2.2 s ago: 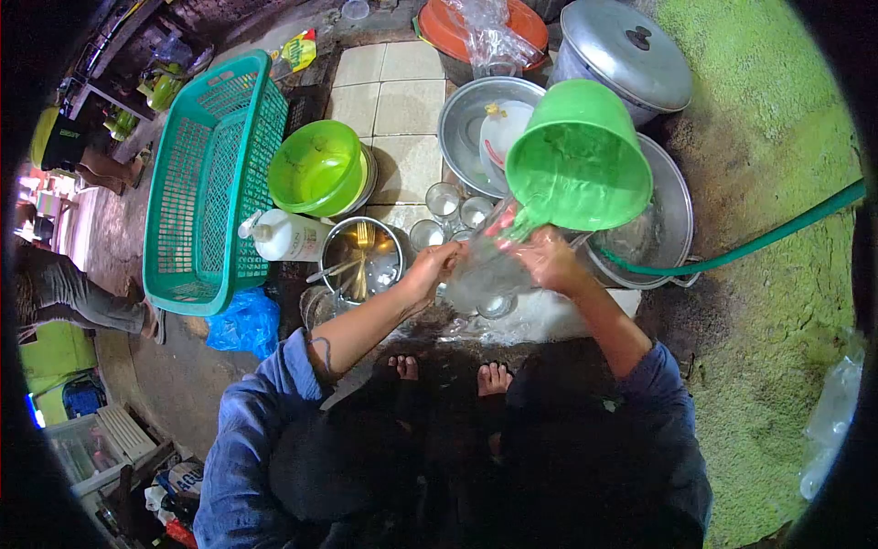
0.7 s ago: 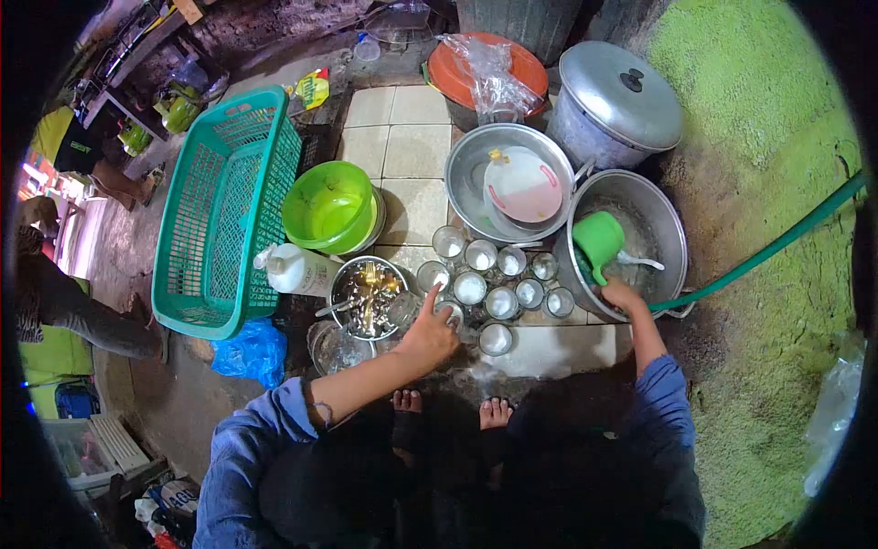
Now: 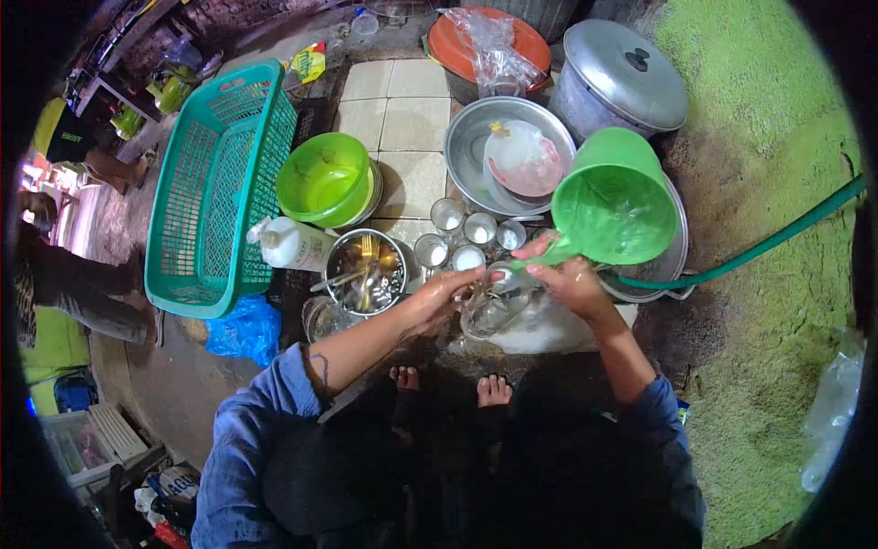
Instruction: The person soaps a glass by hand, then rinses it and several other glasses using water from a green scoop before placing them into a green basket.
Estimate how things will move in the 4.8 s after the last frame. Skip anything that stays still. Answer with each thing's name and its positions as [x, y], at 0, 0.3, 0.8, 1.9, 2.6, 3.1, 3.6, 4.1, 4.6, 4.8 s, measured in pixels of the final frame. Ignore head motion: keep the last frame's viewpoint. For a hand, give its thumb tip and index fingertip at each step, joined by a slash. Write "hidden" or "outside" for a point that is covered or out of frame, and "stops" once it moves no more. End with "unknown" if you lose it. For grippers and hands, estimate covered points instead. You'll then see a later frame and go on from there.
green plastic water scoop: [613, 203] [565, 183] [558, 209] [571, 235] [604, 223] [611, 210] [594, 248] [558, 265] [554, 278] [571, 270]
clear glass mug: [494, 302] [488, 279] [491, 293] [450, 310] [218, 260] [220, 280] hidden hidden hidden hidden
left hand: [484, 272]/[498, 282] [475, 264]/[480, 271] [477, 275]/[473, 291] [425, 325]/[438, 285] [228, 260]/[225, 244] [244, 273]/[245, 260] [431, 331]/[440, 309] [508, 333]/[478, 304] [473, 323]/[496, 332] [474, 308]/[501, 321]
right hand: [531, 266]/[533, 248] [500, 254]/[486, 236] [510, 266]/[504, 257] [512, 298]/[523, 295] [608, 255]/[618, 263] [614, 235]/[609, 252] [574, 293]/[572, 305] [555, 318]/[561, 317] [545, 333]/[552, 337] [557, 324]/[562, 327]

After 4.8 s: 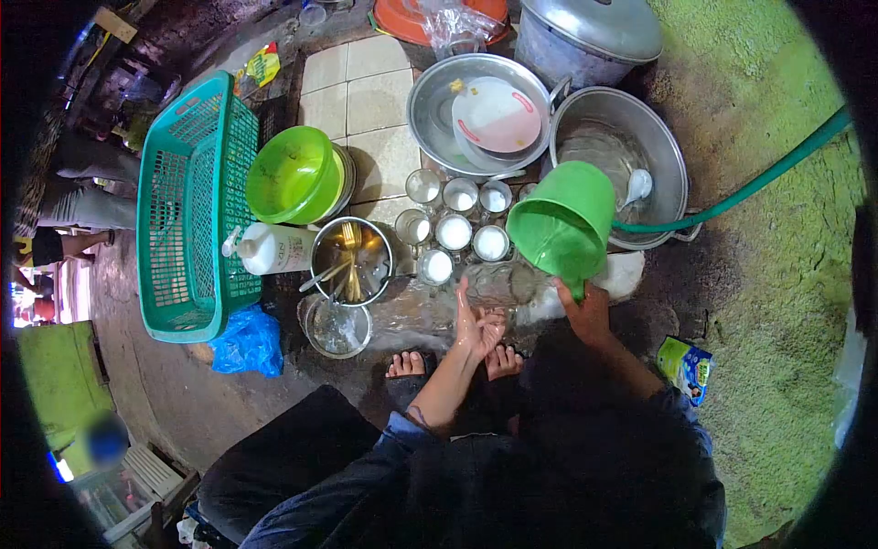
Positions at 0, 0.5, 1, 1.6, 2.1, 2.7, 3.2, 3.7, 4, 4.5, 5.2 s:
green plastic water scoop: [562, 224] [565, 183] [624, 140] [623, 180] [595, 170] [599, 200] [612, 174] [522, 200] [583, 196] [638, 186] [596, 181]
clear glass mug: [499, 285] [503, 253] [509, 276] [523, 273] [536, 241] [534, 267] [548, 275] [438, 311] [163, 249] [182, 276] [204, 295]
left hand: [465, 280]/[497, 290] [518, 280]/[486, 239] [468, 247]/[488, 257] [529, 265]/[510, 239] [544, 281]/[515, 229] [497, 244]/[516, 255] [506, 255]/[527, 265] [436, 351]/[444, 288] [180, 254]/[159, 226] [195, 276]/[173, 268] [219, 303]/[202, 283]
right hand: [557, 286]/[563, 288] [558, 257]/[569, 250] [617, 195]/[628, 202] [615, 230]/[616, 254] [589, 238]/[597, 240] [573, 272]/[586, 263] [576, 271]/[591, 245] [519, 327]/[535, 304] [563, 290]/[570, 268] [635, 229]/[631, 242] [597, 214]/[608, 225]

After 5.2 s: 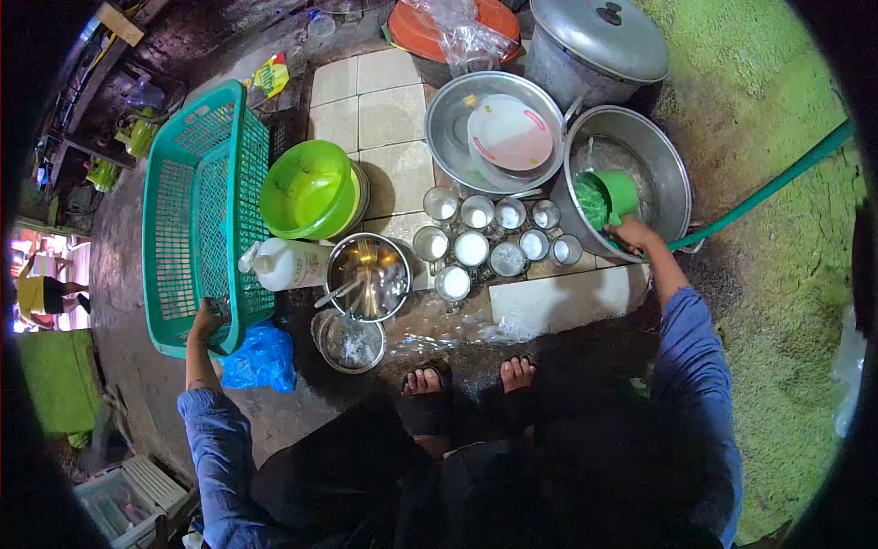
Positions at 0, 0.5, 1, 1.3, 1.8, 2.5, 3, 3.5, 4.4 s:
green plastic water scoop: [605, 198] [644, 198] [550, 239] [531, 238] [536, 237] [589, 194] [558, 202] [609, 213] [568, 228]
clear glass mug: [454, 283] [454, 283] [456, 282] [468, 284] [487, 300] [514, 261] [502, 266] [525, 271] [517, 352]
left hand: [229, 318]/[211, 297] [184, 275]/[173, 257] [471, 309]/[454, 294] [469, 302]/[461, 299] [471, 274]/[477, 291] [510, 304]/[507, 285] [481, 303]/[487, 295] [497, 235]/[505, 260] [515, 361]/[511, 306]
right hand: [606, 229]/[616, 239] [645, 238]/[643, 253] [567, 302]/[574, 293] [553, 302]/[560, 293] [556, 303]/[564, 295] [597, 279]/[606, 274] [576, 296]/[583, 272] [562, 307]/[585, 288] [550, 350]/[547, 314]

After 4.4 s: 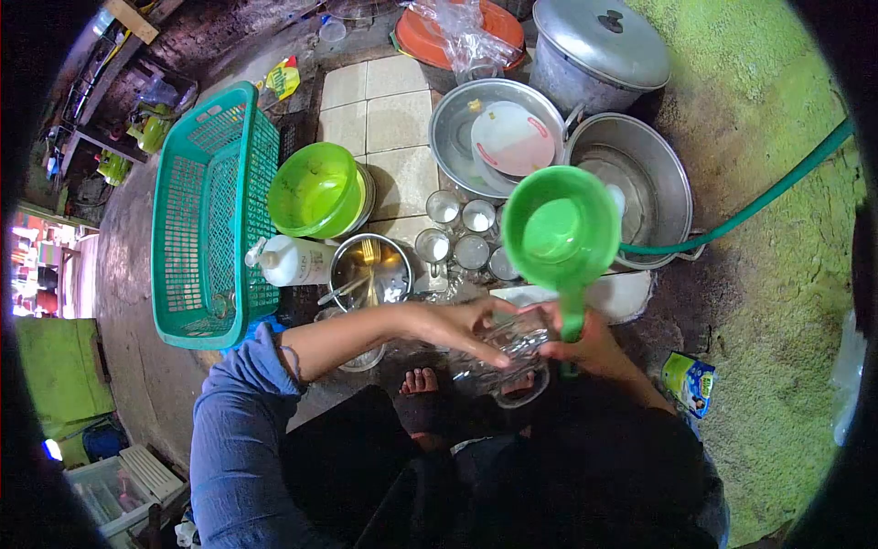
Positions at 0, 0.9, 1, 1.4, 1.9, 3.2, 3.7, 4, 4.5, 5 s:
green plastic water scoop: [561, 229] [607, 242] [604, 243] [601, 240] [630, 218] [623, 189] [580, 204] [571, 218] [577, 234] [598, 216]
clear glass mug: [510, 351] [175, 261] [175, 271] [199, 299] [211, 311] hidden hidden hidden hidden hidden
clear glass mug: [503, 265] [503, 265] [503, 265] [503, 265] [503, 265] [503, 265] [508, 261] [514, 266] [525, 280] [534, 285]
left hand: [506, 358]/[506, 307] [179, 252]/[157, 243] [181, 263]/[157, 258] [208, 291]/[185, 287] [210, 308]/[202, 300] [390, 224]/[387, 206] [507, 276]/[516, 256] [506, 279]/[513, 255] [509, 247]/[520, 260] [532, 244]/[538, 244]
right hand: [540, 348]/[540, 314] [588, 314]/[588, 312] [587, 314]/[586, 315] [598, 298]/[591, 314] [646, 260]/[625, 284] [612, 238]/[612, 251] [574, 265]/[580, 258] [568, 278]/[575, 275] [568, 298]/[575, 298] [584, 284]/[591, 283]

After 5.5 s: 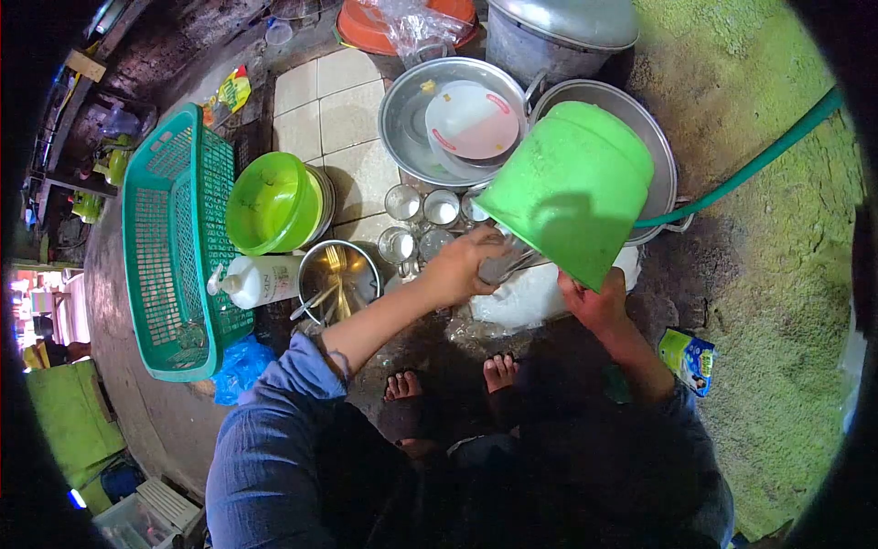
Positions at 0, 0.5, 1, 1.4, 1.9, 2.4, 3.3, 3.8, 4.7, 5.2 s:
green plastic water scoop: [567, 192] [581, 199] [604, 181] [531, 226] [574, 241] [565, 248] [616, 215] [611, 188] [597, 189] [626, 175]
clear glass mug: [506, 262] [507, 274] [529, 265] [475, 353] [119, 282] [153, 328] [182, 341] [181, 343] hidden hidden
left hand: [494, 291]/[511, 252] [497, 230]/[500, 237] [502, 232]/[528, 253] [500, 338]/[498, 341] [127, 272]/[104, 264] [158, 321]/[137, 323] [179, 341]/[169, 329] [186, 339]/[183, 330] [198, 281]/[195, 270] [193, 272]/[194, 263]
right hand: [565, 274]/[566, 270] [556, 279]/[565, 267] [555, 280]/[577, 261] [525, 338]/[524, 310] [557, 332]/[561, 326] [554, 336]/[568, 334] [600, 276]/[595, 291] [616, 213]/[629, 218] [615, 206]/[615, 225] [636, 225]/[634, 242]

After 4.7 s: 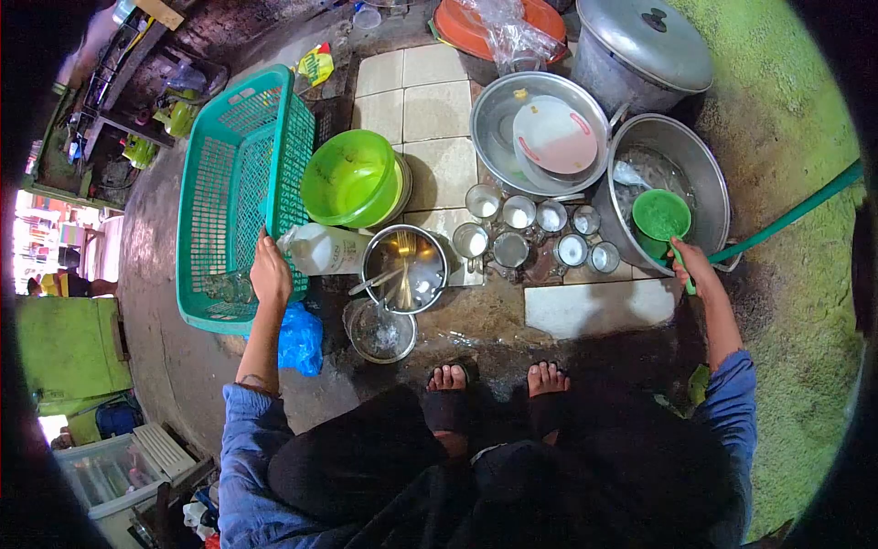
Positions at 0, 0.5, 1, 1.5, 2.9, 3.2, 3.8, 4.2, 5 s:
green plastic water scoop: [661, 220] [692, 210] [587, 211] [579, 191] [608, 177] [631, 178] [632, 210] [652, 220] [682, 210]
clear glass mug: [510, 250] [510, 250] [510, 250] [522, 254] [560, 257] [531, 288] [378, 321] [213, 223] [254, 259]
left hand: [267, 238]/[263, 228] [264, 228]/[262, 221] [443, 261]/[434, 255] [496, 277]/[502, 269] [557, 281]/[561, 243] [556, 246]/[556, 253] [352, 302]/[390, 305] [191, 216]/[218, 213] [272, 226]/[268, 240]
right hand: [675, 237]/[672, 256] [695, 257]/[691, 271] [610, 267]/[618, 263] [602, 257]/[617, 253] [627, 275]/[640, 260] [625, 272]/[639, 261] [626, 287]/[637, 276] [647, 292]/[654, 284] [680, 267]/[693, 261]

